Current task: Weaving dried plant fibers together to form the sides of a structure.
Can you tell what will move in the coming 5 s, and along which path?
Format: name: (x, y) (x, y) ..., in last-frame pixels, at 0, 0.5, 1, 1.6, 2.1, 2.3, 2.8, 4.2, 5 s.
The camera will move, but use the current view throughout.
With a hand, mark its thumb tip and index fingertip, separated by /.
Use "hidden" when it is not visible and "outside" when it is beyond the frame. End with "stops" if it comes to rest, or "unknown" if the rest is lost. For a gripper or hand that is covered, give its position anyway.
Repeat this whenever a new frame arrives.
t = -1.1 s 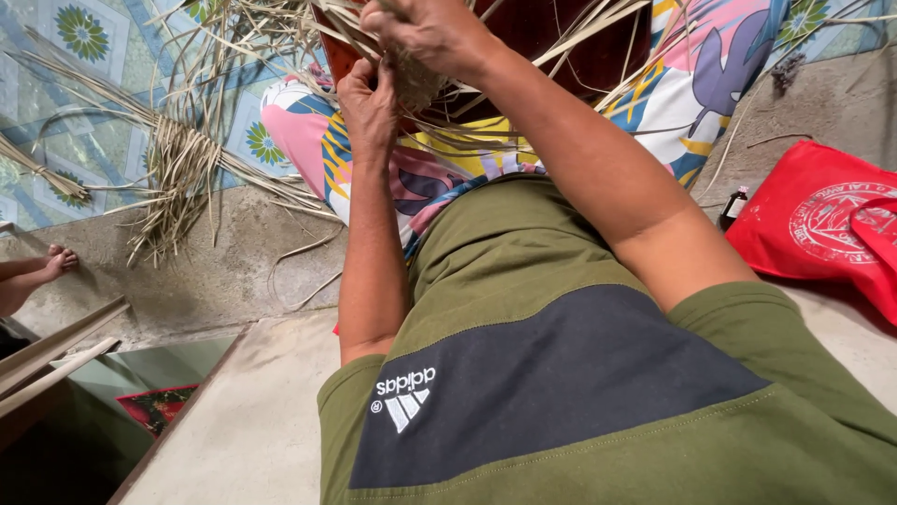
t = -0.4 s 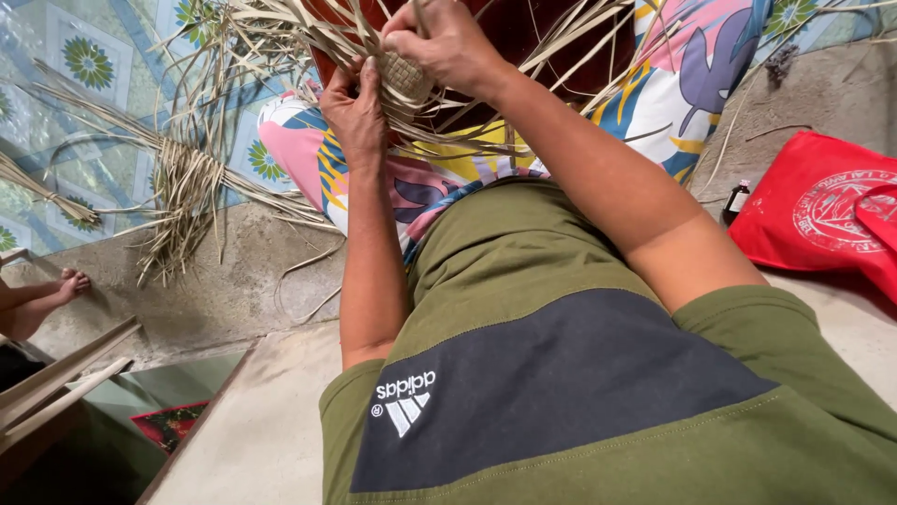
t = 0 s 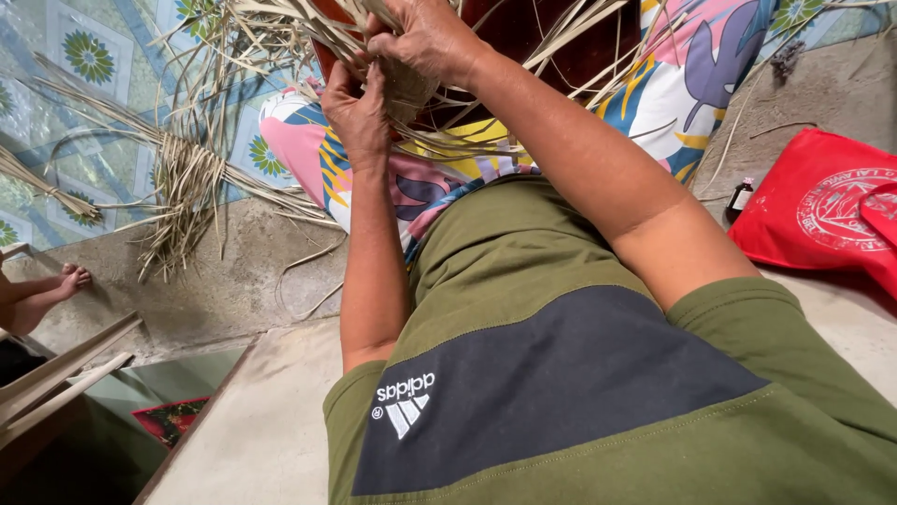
partly woven straw basket with loose fiber ends: (405, 81) (400, 79) (404, 69) (405, 86) (398, 83) (395, 86) (360, 59) (327, 68) (343, 77)
left hand: (378, 64)/(375, 68) (361, 60)/(382, 78) (381, 68)/(372, 59) (389, 60)/(389, 63) (358, 45)/(376, 57) (364, 44)/(374, 59) (324, 49)/(334, 67) (348, 79)/(312, 72) (358, 98)/(346, 83)
right hand: (379, 47)/(372, 44) (381, 46)/(381, 39) (406, 25)/(388, 25) (348, 32)/(351, 36) (375, 38)/(376, 41) (393, 66)/(389, 67) outside (376, 130)/(360, 101) (367, 12)/(364, 22)

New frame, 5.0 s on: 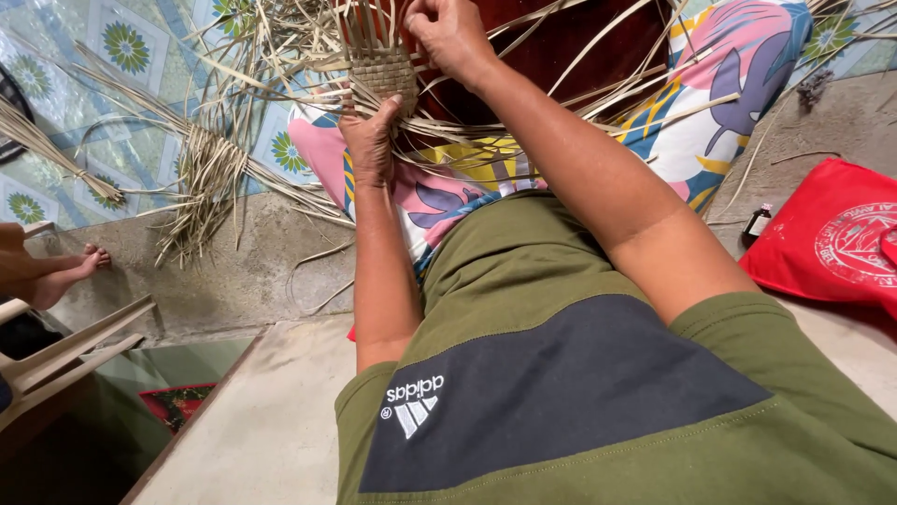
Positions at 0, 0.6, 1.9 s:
left hand: (394, 100)/(383, 85) (397, 99)/(381, 80) (304, 114)/(355, 104)
right hand: (410, 18)/(406, 28) (391, 28)/(397, 27) (396, 153)/(406, 81)

